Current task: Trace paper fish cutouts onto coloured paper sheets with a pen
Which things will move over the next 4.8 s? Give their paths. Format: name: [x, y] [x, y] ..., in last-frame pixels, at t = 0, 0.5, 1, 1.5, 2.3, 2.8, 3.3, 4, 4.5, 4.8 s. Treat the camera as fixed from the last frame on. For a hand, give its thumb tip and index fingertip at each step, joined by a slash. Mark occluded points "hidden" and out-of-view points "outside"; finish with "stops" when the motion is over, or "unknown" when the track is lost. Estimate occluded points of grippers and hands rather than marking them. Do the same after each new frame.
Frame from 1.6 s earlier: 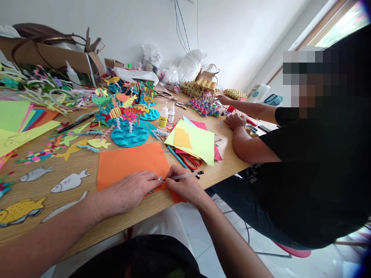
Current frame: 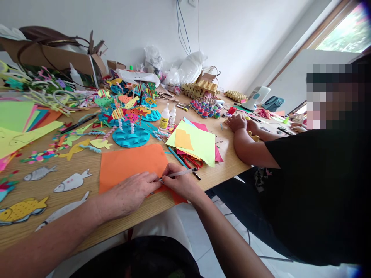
clear pen with black tip and cap: [179, 174] [177, 174] [173, 173] [172, 176] [172, 176] [169, 175] [167, 176] [164, 176] [159, 177] [158, 176]
left hand: [148, 190]/[162, 190] [141, 194]/[160, 191] [141, 196]/[158, 193] [139, 198]/[157, 192] [139, 199]/[157, 190] [139, 200]/[156, 191] [136, 199]/[155, 192] [131, 201]/[149, 192] stops
right hand: [165, 179]/[165, 180] [163, 179]/[163, 181] [159, 181]/[158, 181] [157, 182]/[156, 182] [159, 180]/[157, 181] [156, 180]/[155, 181] [153, 183]/[152, 183] [150, 184]/[150, 184] [144, 188]/[144, 187] [144, 188]/[142, 188]

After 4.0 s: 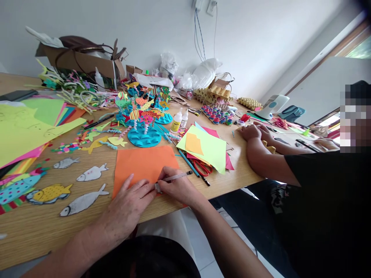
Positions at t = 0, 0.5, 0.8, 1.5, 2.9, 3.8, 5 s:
clear pen with black tip and cap: [174, 178] [169, 178] [168, 177] [195, 184] [196, 190] stops
striped white paper fish cutout: [159, 188] [159, 188] [159, 188] [159, 188] [167, 181] [166, 183] hidden
left hand: [142, 198]/[159, 192] [141, 196]/[156, 192] [141, 197]/[156, 191] [145, 193]/[156, 193] [165, 184]/[166, 183] [164, 186]/[165, 182] [107, 195]/[121, 191]
right hand: [161, 184]/[160, 184] [155, 187]/[154, 186] [155, 187]/[153, 187] [174, 179]/[175, 181] [177, 178]/[176, 179] stops

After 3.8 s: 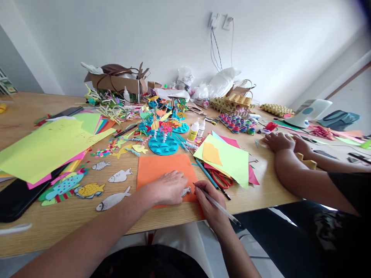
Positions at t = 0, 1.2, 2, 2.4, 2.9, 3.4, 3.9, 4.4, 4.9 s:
clear pen with black tip and cap: [216, 203] [217, 202] [204, 207] [201, 209] [199, 209] [199, 210] [201, 211] [214, 207] [207, 210]
striped white paper fish cutout: [185, 192] hidden hidden [118, 193] stops
left hand: [181, 194]/[183, 191] [132, 196]/[143, 194] [165, 190]/[171, 200] [168, 194]/[176, 200] [168, 195]/[175, 199] [167, 194]/[175, 199] [166, 194]/[175, 200] [165, 195]/[177, 199] [166, 194]/[174, 205]
right hand: [196, 187]/[194, 187] [197, 187]/[194, 187] [188, 196]/[185, 197] [186, 197]/[184, 199] [186, 198]/[181, 199] [187, 197]/[183, 200] [188, 197]/[186, 200] [196, 198]/[193, 199] [190, 206]/[188, 207]

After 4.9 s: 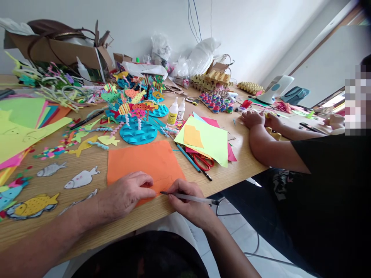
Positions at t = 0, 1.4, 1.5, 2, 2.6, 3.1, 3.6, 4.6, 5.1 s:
clear pen with black tip and cap: [189, 198] [190, 197] [190, 197] [192, 195] [184, 188] stops
right hand: [171, 197]/[168, 198] [172, 196]/[171, 199] [172, 195]/[171, 198] [174, 194]/[173, 196] [167, 184]/[165, 187] stops

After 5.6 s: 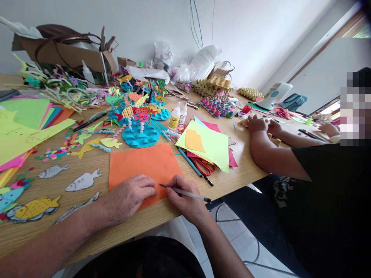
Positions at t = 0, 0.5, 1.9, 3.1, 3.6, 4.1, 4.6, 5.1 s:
clear pen with black tip and cap: [185, 192] [185, 192] [185, 193] [187, 192] [186, 193] [189, 191] [192, 202] [190, 203]
right hand: [169, 189]/[167, 191] [171, 188]/[167, 190] [171, 188]/[168, 190] [171, 187]/[170, 190] [171, 188]/[170, 189] [173, 187]/[173, 189] [174, 201]/[172, 203] [172, 202]/[170, 204]

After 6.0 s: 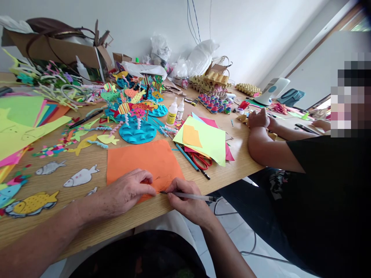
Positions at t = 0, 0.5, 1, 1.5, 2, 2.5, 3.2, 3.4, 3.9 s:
clear pen with black tip and cap: [188, 195] [188, 195] [188, 195] [189, 196] [189, 196] [189, 196] [194, 193] [198, 191] [182, 191]
left hand: [143, 188]/[156, 197] [143, 189]/[156, 198] [144, 189]/[157, 197] [143, 189]/[156, 198] [143, 189]/[157, 197] [143, 189]/[157, 197] [143, 189]/[157, 197] [141, 185]/[152, 193] [136, 190]/[146, 199]
right hand: [171, 195]/[169, 198] [172, 195]/[169, 198] [172, 195]/[170, 198] [171, 195]/[170, 198] [172, 194]/[171, 198] [173, 194]/[171, 198] [176, 192]/[176, 195] [179, 189]/[178, 191] [164, 187]/[160, 187]

